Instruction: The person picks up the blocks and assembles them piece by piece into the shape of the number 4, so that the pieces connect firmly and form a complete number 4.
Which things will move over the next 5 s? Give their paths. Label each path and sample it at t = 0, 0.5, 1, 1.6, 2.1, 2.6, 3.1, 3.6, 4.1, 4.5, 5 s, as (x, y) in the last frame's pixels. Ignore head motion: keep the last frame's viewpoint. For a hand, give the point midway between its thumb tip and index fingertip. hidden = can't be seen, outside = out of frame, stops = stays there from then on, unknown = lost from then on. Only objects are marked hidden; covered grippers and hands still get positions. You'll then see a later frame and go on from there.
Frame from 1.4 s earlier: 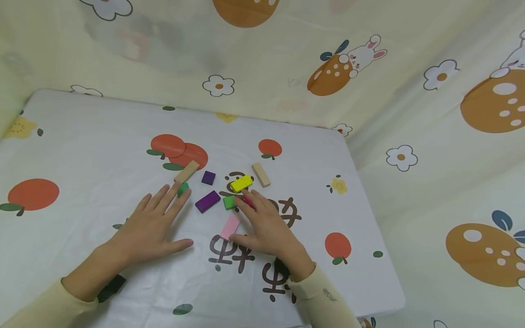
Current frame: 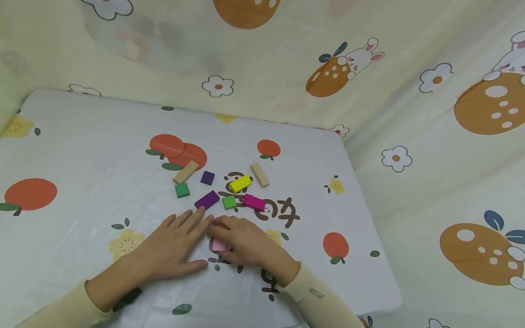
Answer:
magenta rectangular block: (254, 202) (254, 202) (254, 202) (250, 203) (250, 204) (250, 203) (246, 202) (231, 207) (220, 210) (218, 212) (222, 211)
left hand: (220, 237) (219, 239) (225, 254) stops
right hand: (221, 238) (224, 238) (242, 217) (256, 201) (258, 203) (259, 203) (252, 201) (237, 206) (226, 210) stops

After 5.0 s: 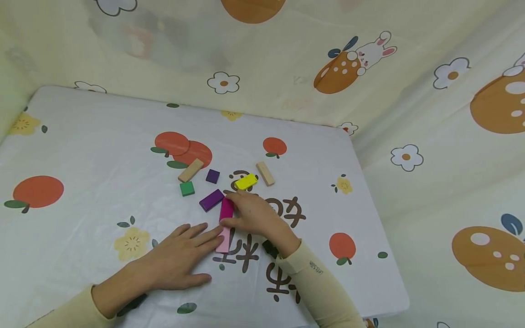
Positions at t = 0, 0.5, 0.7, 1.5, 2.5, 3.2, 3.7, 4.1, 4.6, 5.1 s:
right hand: (233, 208) (233, 209) (234, 209) (234, 209) (238, 205) (242, 202) (247, 200) (248, 199) (243, 195) (239, 194)

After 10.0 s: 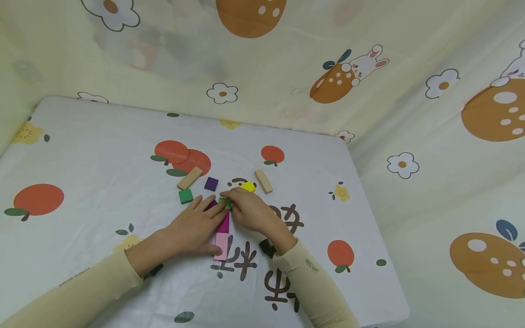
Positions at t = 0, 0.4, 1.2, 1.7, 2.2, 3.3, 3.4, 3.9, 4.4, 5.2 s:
yellow rectangular block: (248, 188) (239, 194) (240, 192) (240, 192) (237, 201) (236, 205) (236, 205) (236, 205) (235, 206) (241, 202)
right hand: (235, 198) (243, 195) (251, 190) (250, 190) (246, 199) (246, 202) (245, 203) (245, 203) (240, 207) (229, 226)

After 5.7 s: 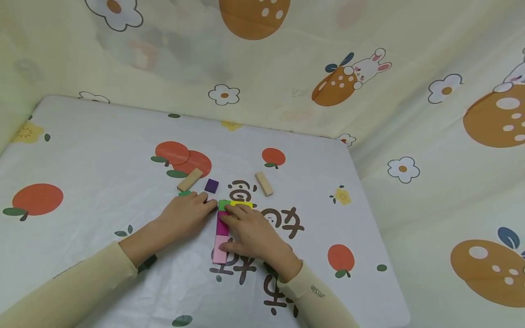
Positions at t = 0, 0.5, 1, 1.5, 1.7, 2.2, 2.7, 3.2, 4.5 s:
left hand: (220, 208) (222, 205) (221, 204) (220, 206) (223, 207) (229, 222) (230, 227) stops
right hand: (229, 229) (230, 229) (230, 229) (230, 229) (230, 229) (230, 229) (231, 228) (244, 205) (265, 190)

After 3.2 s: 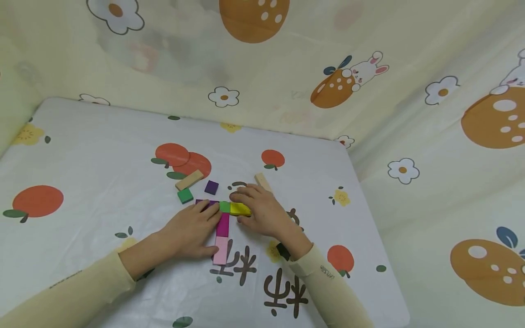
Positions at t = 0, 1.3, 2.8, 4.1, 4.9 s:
plain wooden rectangular block: (262, 182) (260, 178) (258, 181) (237, 182) (225, 187)
right hand: (244, 206) (265, 191) (265, 185) (242, 182) (232, 184)

